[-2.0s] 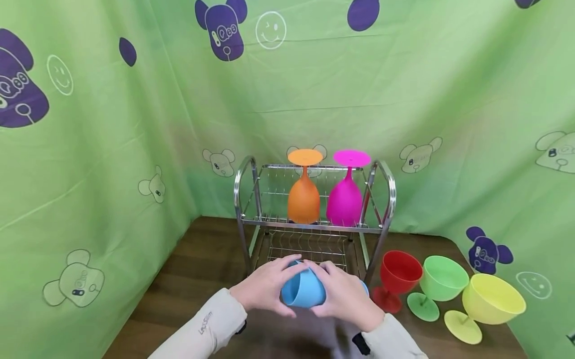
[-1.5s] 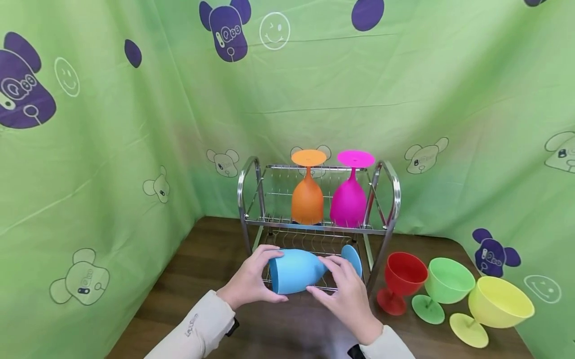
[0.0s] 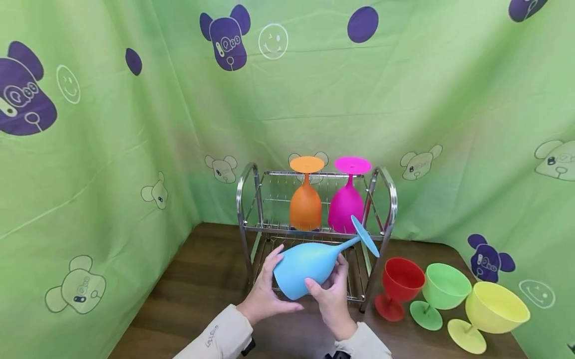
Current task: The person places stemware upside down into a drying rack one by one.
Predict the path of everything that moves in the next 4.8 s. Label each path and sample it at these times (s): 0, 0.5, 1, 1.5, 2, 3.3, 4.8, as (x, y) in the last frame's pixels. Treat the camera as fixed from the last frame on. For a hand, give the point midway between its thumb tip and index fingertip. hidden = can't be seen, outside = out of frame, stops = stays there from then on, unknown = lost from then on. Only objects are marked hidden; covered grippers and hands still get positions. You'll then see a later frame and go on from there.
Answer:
blue plastic goblet: (317, 263) (317, 245) (319, 232) (302, 201) (284, 190) (268, 193) (268, 197)
left hand: (308, 281) (274, 254) (259, 248) (254, 243) (260, 235) (266, 238) (266, 239)
right hand: (333, 261) (333, 246) (334, 234) (319, 203) (299, 190) (284, 193) (284, 197)

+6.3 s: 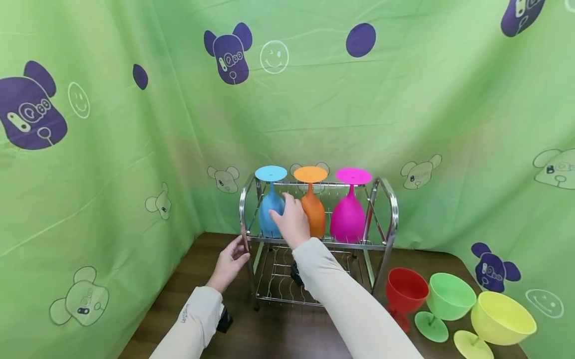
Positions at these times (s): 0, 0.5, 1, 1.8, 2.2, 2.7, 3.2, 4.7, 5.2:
left hand: (263, 245) (261, 249) (261, 258) (301, 290) (310, 296) (329, 296) (355, 321) (340, 323) (341, 323)
right hand: (291, 201) (295, 209) (314, 239) (359, 292) (399, 306) (469, 333) (555, 344) (506, 315) (515, 323)

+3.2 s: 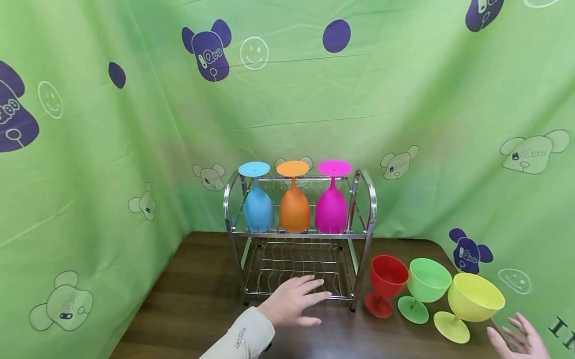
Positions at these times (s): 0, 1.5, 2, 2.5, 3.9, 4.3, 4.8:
yellow plastic goblet: (469, 304) (464, 298) (471, 305) (485, 302) (383, 287) (349, 288) (328, 283)
left hand: (340, 308) (326, 312) (327, 311) (331, 311) (326, 293) (321, 284) (333, 284)
right hand: (521, 317) (478, 295) (487, 301) (501, 298) (397, 290) (364, 290) (342, 286)

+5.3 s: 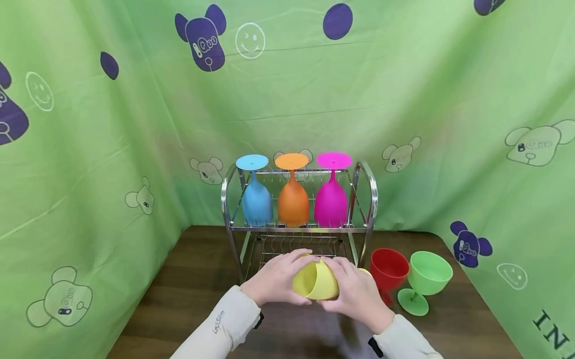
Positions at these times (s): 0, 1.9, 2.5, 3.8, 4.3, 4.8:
yellow plastic goblet: (321, 281) (325, 280) (326, 278) (327, 270) (327, 264) (327, 262)
left hand: (330, 280) (311, 299) (312, 289) (247, 242) stops
right hand: (336, 278) (345, 278) (342, 277) (340, 274) (343, 270) (342, 263)

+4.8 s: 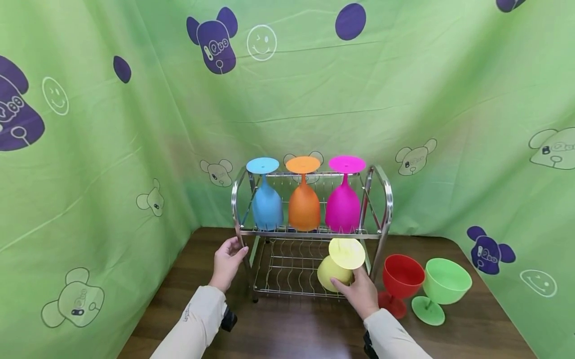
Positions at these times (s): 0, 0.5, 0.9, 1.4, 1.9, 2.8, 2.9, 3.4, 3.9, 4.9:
green plastic goblet: (442, 288) (442, 288) (442, 288) (442, 288) (442, 288) (442, 288) (442, 288) (442, 288) (443, 287) (453, 299)
left hand: (260, 244) (260, 244) (260, 246) (259, 247) (260, 246) (259, 244) (257, 245) (253, 252) (253, 267) (292, 285)
right hand: (354, 268) (352, 267) (354, 272) (355, 270) (364, 279) (459, 288) (471, 287) (480, 287) (466, 288) (474, 297)

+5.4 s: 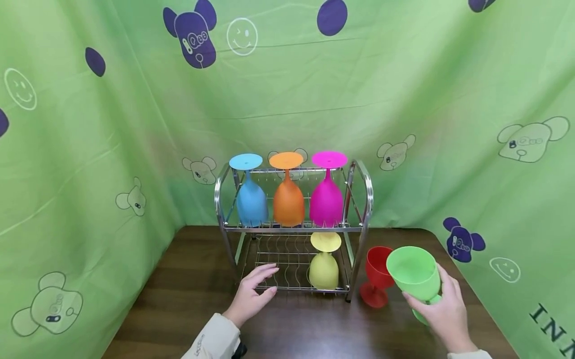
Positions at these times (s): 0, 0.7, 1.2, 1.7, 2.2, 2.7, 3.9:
green plastic goblet: (416, 280) (364, 293) (339, 298) (329, 297) (327, 284) (328, 277) (332, 271)
left hand: (292, 279) (332, 286) (347, 295) (333, 297) (322, 293) (319, 292) (308, 281)
right hand: (435, 280) (384, 293) (352, 294) (339, 295) (347, 288) (356, 286) (347, 273)

